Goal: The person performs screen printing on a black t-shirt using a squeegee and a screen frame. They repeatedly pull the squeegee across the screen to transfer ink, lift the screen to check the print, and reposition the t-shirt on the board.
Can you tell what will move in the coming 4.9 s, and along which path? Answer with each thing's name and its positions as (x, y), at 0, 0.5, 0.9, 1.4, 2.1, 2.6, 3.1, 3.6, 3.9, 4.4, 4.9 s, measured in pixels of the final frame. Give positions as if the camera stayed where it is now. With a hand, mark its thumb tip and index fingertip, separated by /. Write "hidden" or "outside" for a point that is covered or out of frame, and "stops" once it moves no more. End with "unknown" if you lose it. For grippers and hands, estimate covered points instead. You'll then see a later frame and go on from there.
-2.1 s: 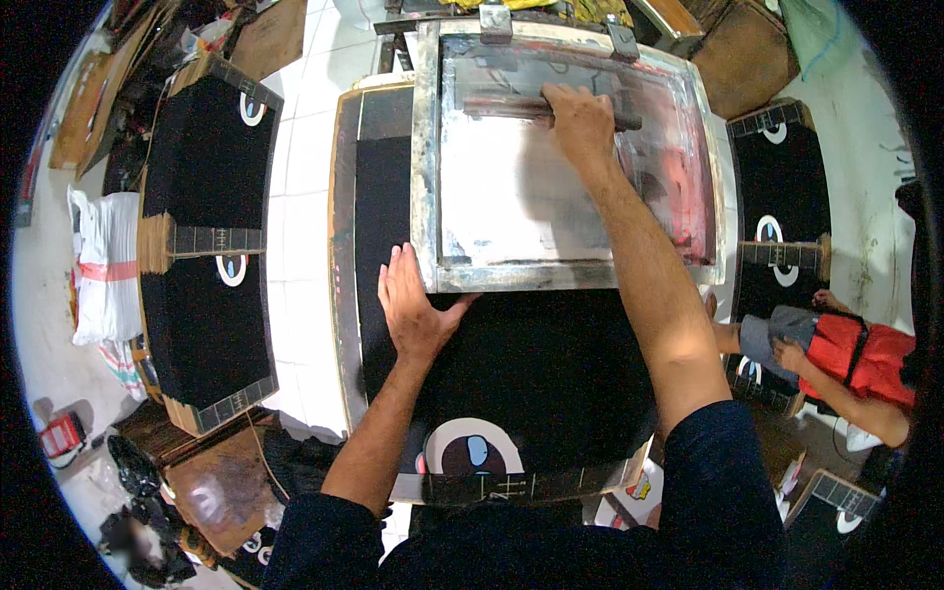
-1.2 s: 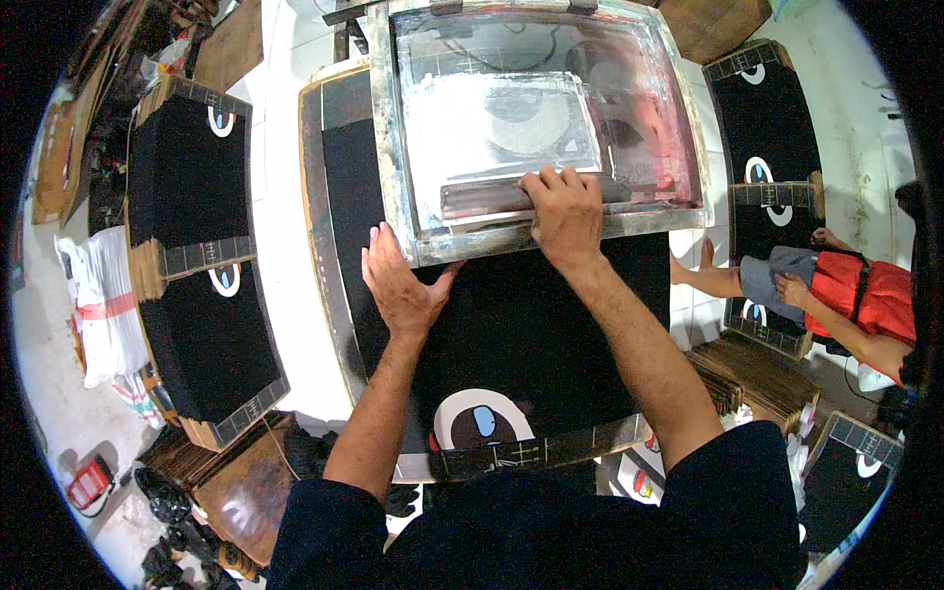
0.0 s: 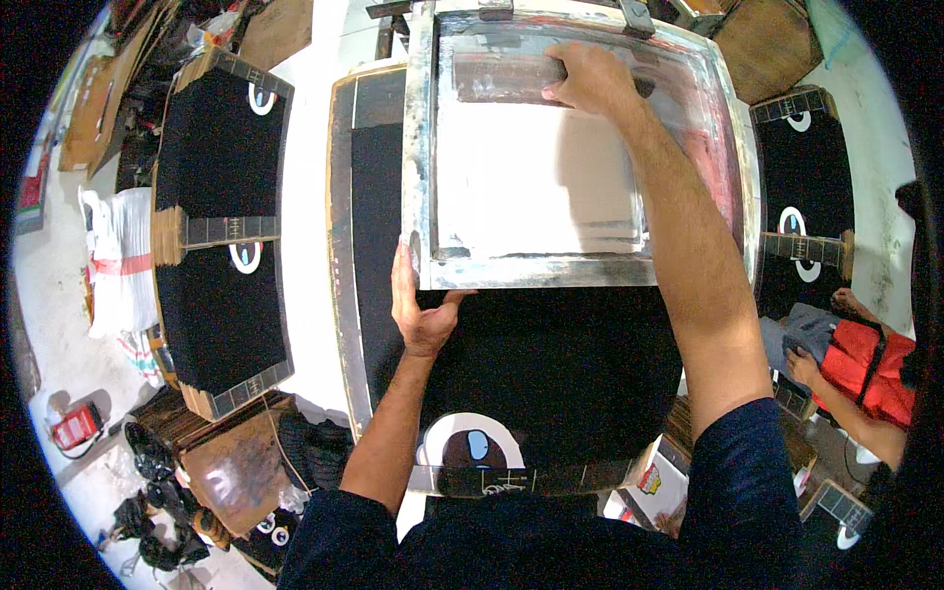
wooden squeegee: (552, 80) (569, 259) outside hidden hidden hidden hidden hidden hidden hidden hidden
hinged screen printing frame: (578, 145) (588, 148) (638, 75) outside outside outside outside outside outside outside outside
board with black t-shirt: hidden hidden hidden hidden (378, 290) (299, 294) (407, 287) (446, 265) (442, 257) (538, 274) (523, 285)
left hand: (470, 283)/(402, 244) (471, 277)/(407, 237) (386, 174)/(254, 101) (393, 407)/(393, 404) (355, 432)/(355, 431) (240, 361)/(232, 353) (580, 477)/(612, 471) (395, 400)/(359, 393) (314, 424)/(332, 432) (367, 418)/(380, 429) (390, 445)/(363, 440)
right hand: (547, 95)/(552, 71) (570, 276)/(565, 250) (606, 30)/outside unknown

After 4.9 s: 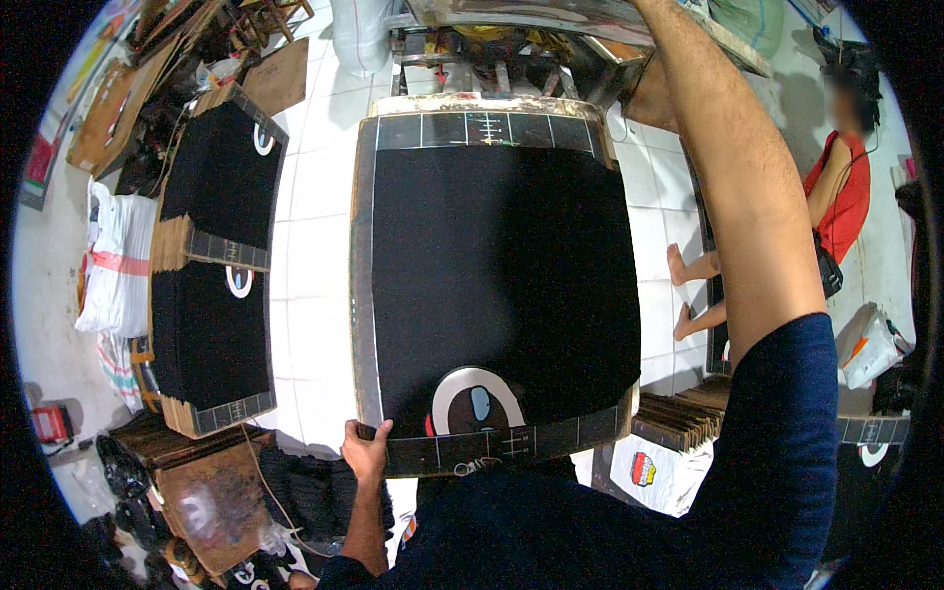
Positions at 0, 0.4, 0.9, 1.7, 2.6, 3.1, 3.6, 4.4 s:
wooden squeegee: hidden hidden outside (501, 110) (495, 130) (505, 146) (512, 204) (515, 183)
hinged screen printing frame: (590, 18) (599, 23) (528, 5) (552, 124) (523, 151) (524, 144) stops
board with black t-shirt: (499, 277) (492, 275) (427, 257) (480, 277) stops
left hand: (390, 423)/(362, 425) (383, 408)/(353, 411) (364, 408)/(342, 416) (350, 155)/(386, 148) (460, 265)/(401, 229) (465, 256)/(404, 223) (466, 254)/(404, 221) (457, 249)/(414, 217)
right hand: outside outside outside (459, 143)/(496, 108) (487, 133)/(490, 120) (501, 153)/(502, 142) (515, 200)/(509, 190) (516, 186)/(510, 172)

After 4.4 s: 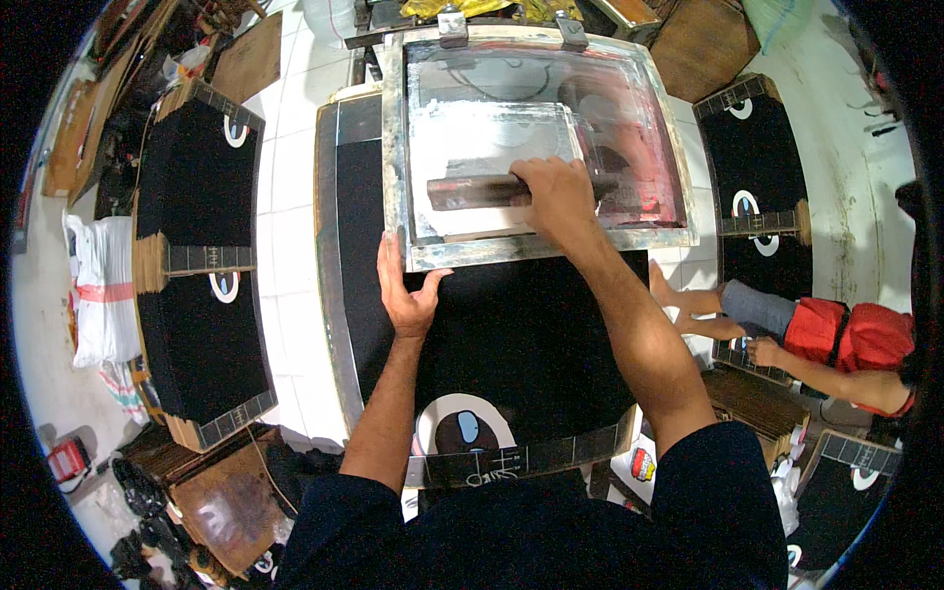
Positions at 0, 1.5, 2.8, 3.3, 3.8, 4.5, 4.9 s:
wooden squeegee: (519, 190) outside hidden outside outside outside hidden
hinged screen printing frame: (537, 142) (568, 51) (509, 15) outside (587, 16) outside (593, 9)
board with black t-shirt: hidden hidden (354, 319) (281, 384) (409, 293) (415, 270) (504, 279)
left hand: (447, 267)/(393, 234) (305, 161)/(263, 134) (338, 448)/(337, 449) (252, 446)/(245, 442) (575, 444)/(597, 420) (306, 445)/(324, 452) (360, 424)/(372, 436)
right hand: (520, 194)/(514, 175) (440, 40)/outside outside outside outside outside unknown

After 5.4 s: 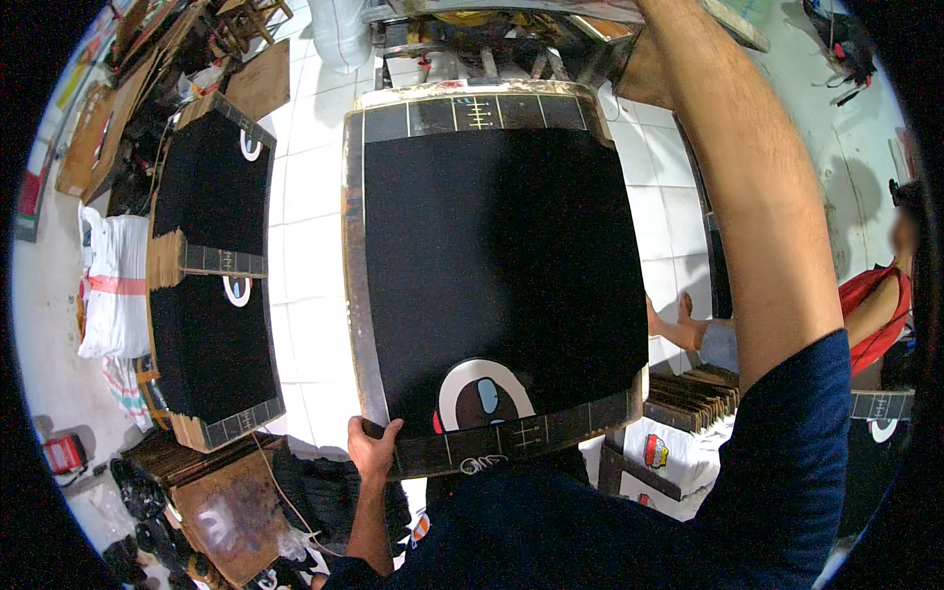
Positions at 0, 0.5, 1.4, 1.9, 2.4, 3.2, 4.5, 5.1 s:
wooden squeegee: hidden hidden (518, 184) (519, 164) (514, 146) (522, 190) (509, 136) (532, 99)
hinged screen printing frame: (575, 12) outside (527, 127) (523, 128) (523, 131) (526, 135) (524, 132) (528, 85)
left hand: (399, 422)/(368, 424) (400, 407)/(363, 410) (443, 235)/(394, 222) (464, 250)/(410, 217) (464, 254)/(412, 217) (463, 246)/(405, 209) (459, 243)/(409, 211) (456, 153)/(375, 118)
right hand: outside outside (500, 196)/(512, 177) (519, 167)/(511, 154) (512, 146)/(505, 131) (527, 201)/(518, 181) (510, 143)/(507, 125) (511, 116)/(553, 86)

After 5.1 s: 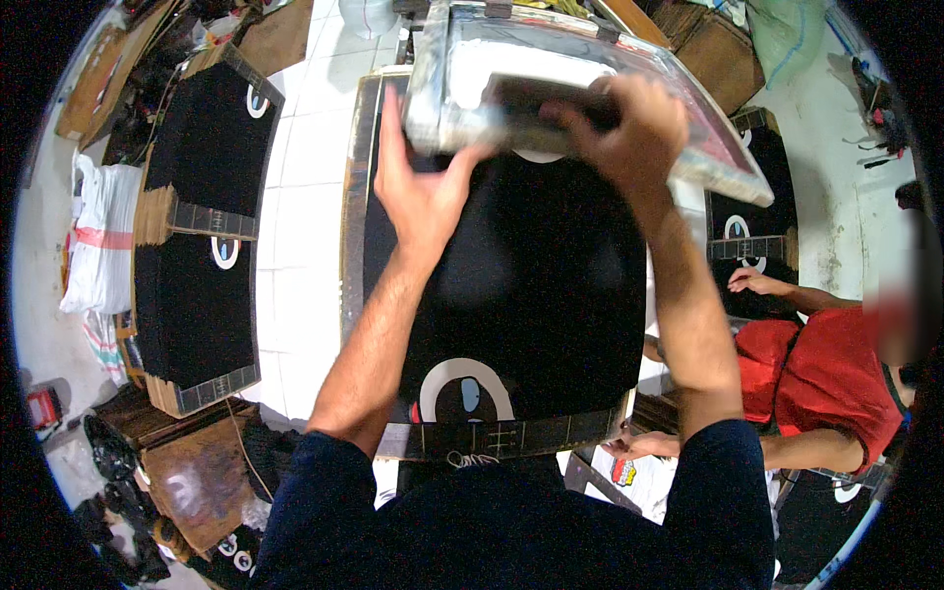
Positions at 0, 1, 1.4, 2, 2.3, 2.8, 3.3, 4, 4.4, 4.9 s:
wooden squeegee: (575, 103) outside outside outside outside outside outside hidden hidden hidden
hinged screen printing frame: (575, 88) outside outside outside outside outside outside (654, 8) (631, 6) (702, 50)
board with black t-shirt: hidden (381, 307) (331, 301) (306, 359) (442, 311) (425, 269) (457, 254) (489, 277) stops
left hand: (480, 150)/(394, 95) (370, 421)/(363, 416) (320, 404)/(318, 407) (357, 407)/(351, 409) (617, 426)/(618, 421) (351, 372)/(329, 370) (305, 402)/(324, 422) (361, 420)/(337, 423) (369, 419)/(340, 420) (365, 416)/(328, 406)
right hand: (549, 119)/(601, 93) outside outside outside outside outside outside outside outside outside

